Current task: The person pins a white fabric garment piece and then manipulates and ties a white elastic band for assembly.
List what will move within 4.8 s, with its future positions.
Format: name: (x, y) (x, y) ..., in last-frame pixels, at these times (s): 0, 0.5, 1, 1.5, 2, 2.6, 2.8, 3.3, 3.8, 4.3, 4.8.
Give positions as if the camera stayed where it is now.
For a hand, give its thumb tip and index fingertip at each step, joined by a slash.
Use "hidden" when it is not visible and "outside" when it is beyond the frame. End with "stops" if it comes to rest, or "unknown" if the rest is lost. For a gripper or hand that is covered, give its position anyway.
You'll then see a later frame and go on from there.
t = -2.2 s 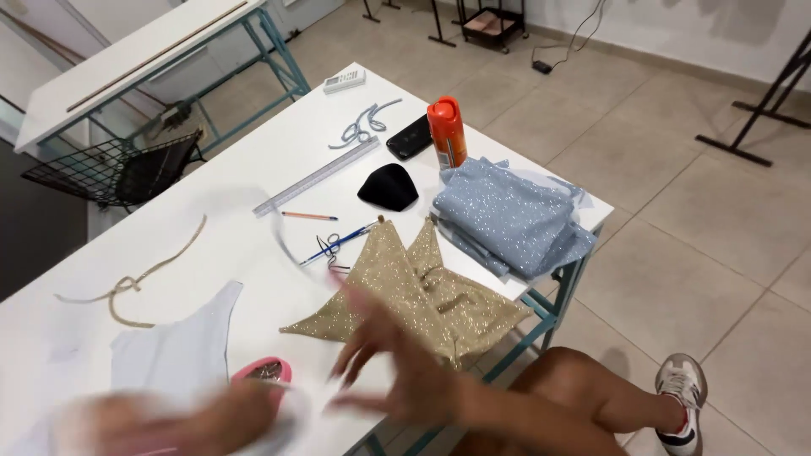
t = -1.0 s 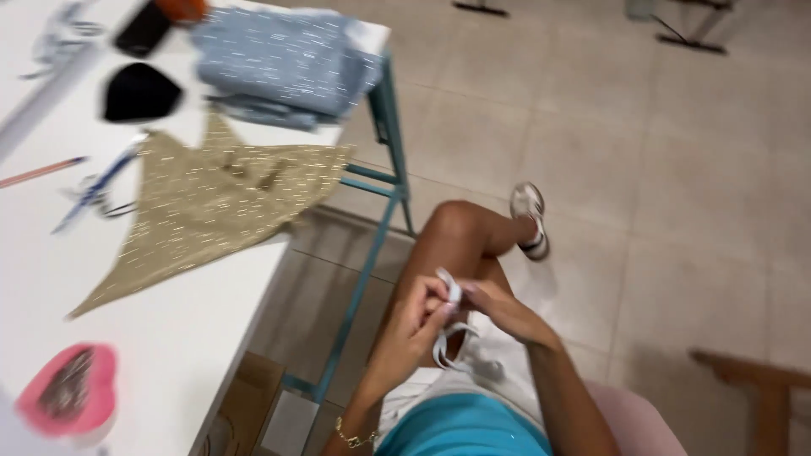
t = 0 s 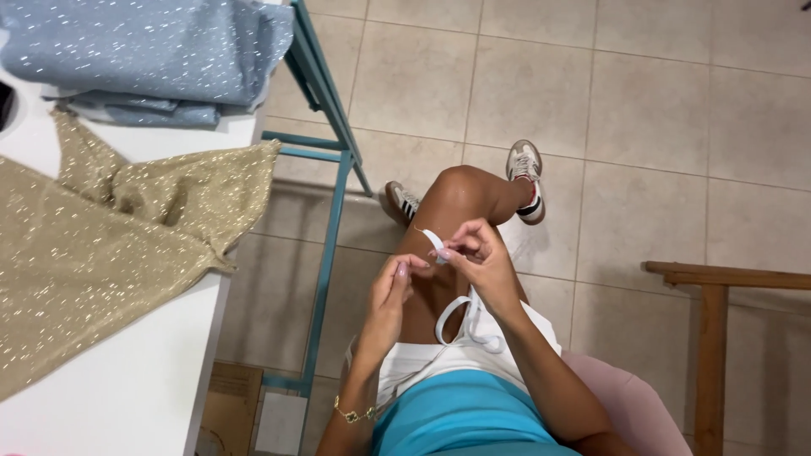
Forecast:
white fabric strap: (446, 289) (426, 291) (415, 290) (420, 298) (434, 287) (432, 291) (432, 289) (434, 284) stops
left hand: (403, 264)/(425, 263) (387, 254)/(405, 245) (384, 260)/(399, 243) (414, 279)/(429, 268) (401, 256)/(403, 239) (406, 256)/(405, 250) (409, 255)/(409, 250) (411, 245)/(415, 245) (418, 254)/(420, 249) (421, 262)/(420, 258) (424, 261)/(422, 261)
right hand: (439, 253)/(451, 238) (406, 261)/(402, 254) (399, 279)/(396, 278) (420, 296)/(429, 290) (438, 260)/(449, 257) (432, 256)/(440, 250) (432, 258)/(437, 249) (431, 249)/(430, 243) (440, 243)/(439, 235) (430, 250)/(431, 246) (432, 252)/(434, 246)

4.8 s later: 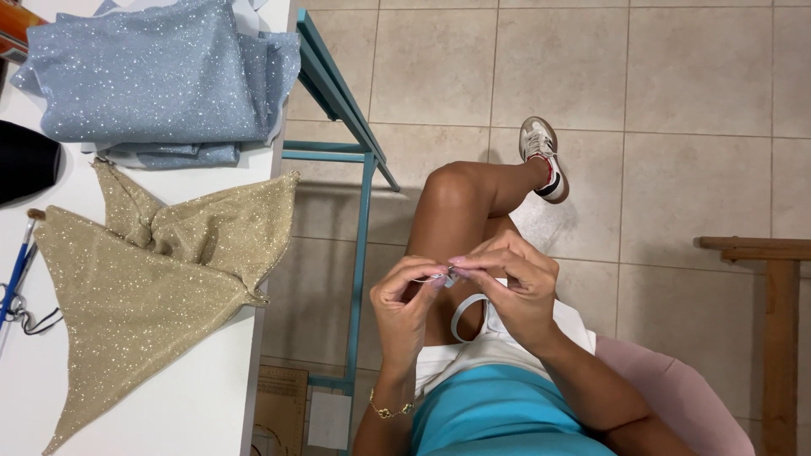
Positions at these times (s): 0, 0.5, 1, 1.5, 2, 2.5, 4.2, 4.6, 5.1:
white fabric strap: (465, 298) (466, 298) (466, 301) (468, 300) (473, 321) (469, 315) hidden hidden hidden
left hand: (449, 273)/(447, 273) (455, 275)/(453, 268) (457, 286)/(453, 281) (461, 282)/(457, 279) (436, 290)/(468, 295) (444, 266)/(458, 273) (599, 360)/(627, 350) (606, 292)/(631, 279) (637, 249)/(663, 234)
right hand: (455, 266)/(457, 260) (463, 262)/(467, 259) (464, 277)/(467, 271) (467, 266)/(473, 268) (470, 280)/(475, 276) (452, 288)/(439, 258) unknown

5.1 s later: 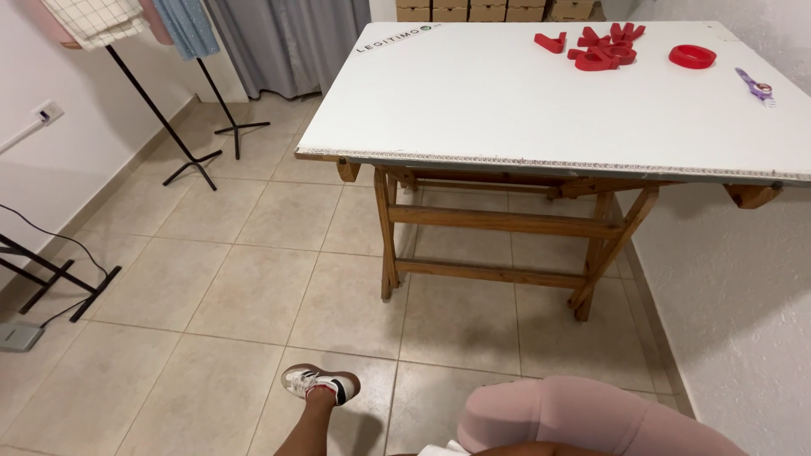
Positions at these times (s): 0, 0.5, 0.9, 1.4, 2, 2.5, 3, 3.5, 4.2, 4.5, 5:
left hand: (362, 378)/(353, 355) outside outside outside outside outside outside outside outside outside outside

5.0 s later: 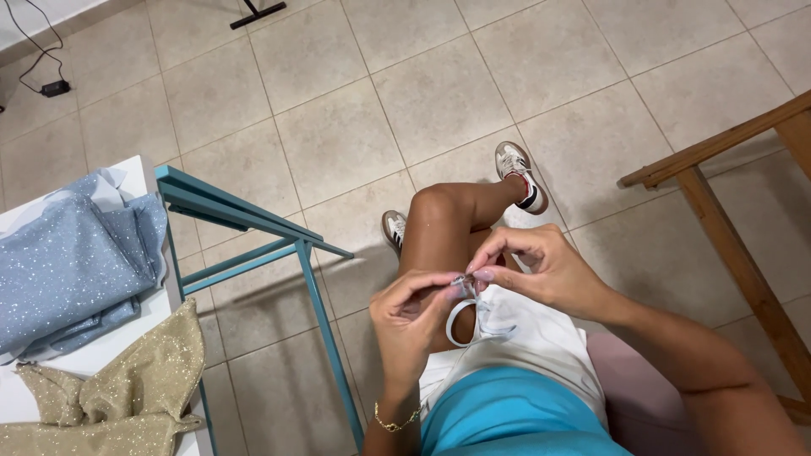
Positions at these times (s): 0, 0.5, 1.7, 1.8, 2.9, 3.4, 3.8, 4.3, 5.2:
white fabric strap: (469, 301) (469, 300) (455, 301) (452, 300) (408, 324) (394, 322) (379, 294) (398, 318) (444, 311)
left hand: (458, 286)/(454, 276) (454, 278)/(455, 275) (447, 272)/(439, 264) (447, 274)/(442, 267) (378, 293)/(382, 291) (367, 313)/(367, 310) (356, 267)/(354, 266) (387, 317)/(350, 305) (433, 310)/(437, 316)
right hand: (474, 273)/(471, 275) (488, 269)/(469, 272) (443, 257)/(450, 252) (441, 258)/(448, 253) (410, 265)/(402, 267) (414, 274)/(417, 268) (379, 261)/(381, 254) (412, 291)/(417, 285) (453, 298)/(455, 284)

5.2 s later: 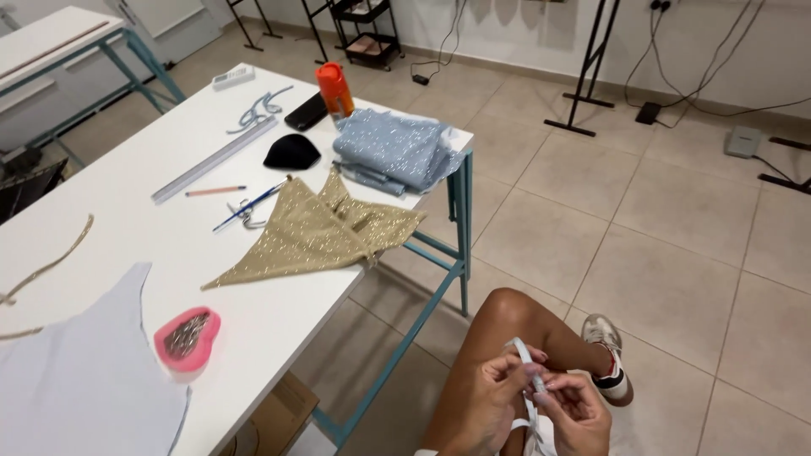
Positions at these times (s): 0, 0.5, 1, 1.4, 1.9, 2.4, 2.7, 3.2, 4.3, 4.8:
white fabric strap: (533, 386) (537, 376) (550, 374) (544, 361) (552, 361) (544, 349) (541, 347) (536, 339) (545, 346) (556, 348)
left hand: (538, 366)/(536, 374) (540, 353)/(536, 366) (555, 349)/(551, 357) (547, 329)/(541, 349) (548, 329)/(540, 345) (540, 322)/(532, 341) (536, 320)/(527, 339) (535, 314)/(527, 336) (551, 337)/(539, 352) (544, 356)/(550, 360)
right hand: (542, 395)/(553, 388) (534, 390)/(550, 374) (547, 382)/(553, 378) (551, 367)/(550, 362) (554, 372)/(554, 368) (544, 359)/(538, 359) (546, 362)/(540, 357) (549, 356)/(543, 357) (543, 354)/(551, 339) (549, 357)/(550, 347)

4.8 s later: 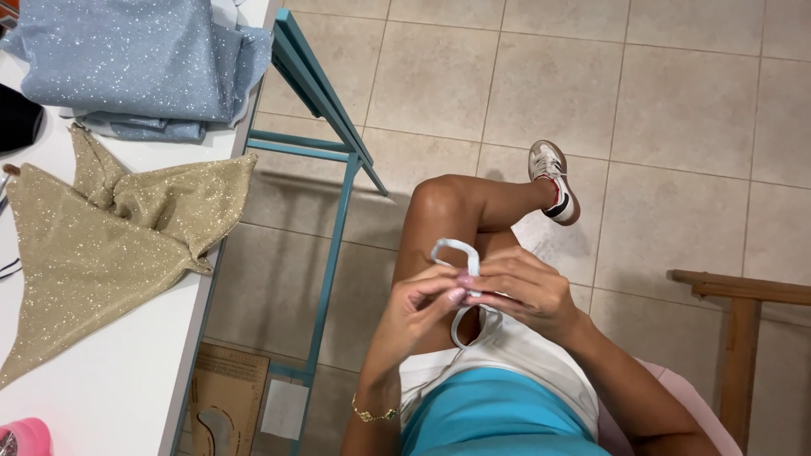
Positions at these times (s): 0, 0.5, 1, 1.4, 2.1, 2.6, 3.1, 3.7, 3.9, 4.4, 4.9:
white fabric strap: (473, 279) (466, 286) (456, 279) (451, 290) (457, 290) (456, 285) (463, 283) (460, 274) (459, 274) (462, 285) (475, 280)
left hand: (462, 290)/(471, 288) (468, 275)/(461, 283) (448, 264)/(447, 275) (429, 263)/(427, 276) (442, 256)/(440, 266) (459, 274)/(454, 288) (460, 268)/(465, 269) (456, 257)/(458, 261) (440, 254)/(444, 260) (459, 269)/(453, 286) (462, 283)/(470, 289)
right hand: (468, 296)/(466, 285) (462, 293)/(475, 277) (454, 287)/(464, 296) (457, 301)/(461, 289) (452, 307)/(464, 273) (454, 288)/(453, 273) (459, 297)/(461, 294) (458, 278)/(465, 279) (461, 285)/(466, 290) (461, 295)/(472, 263) (462, 292)/(463, 277)

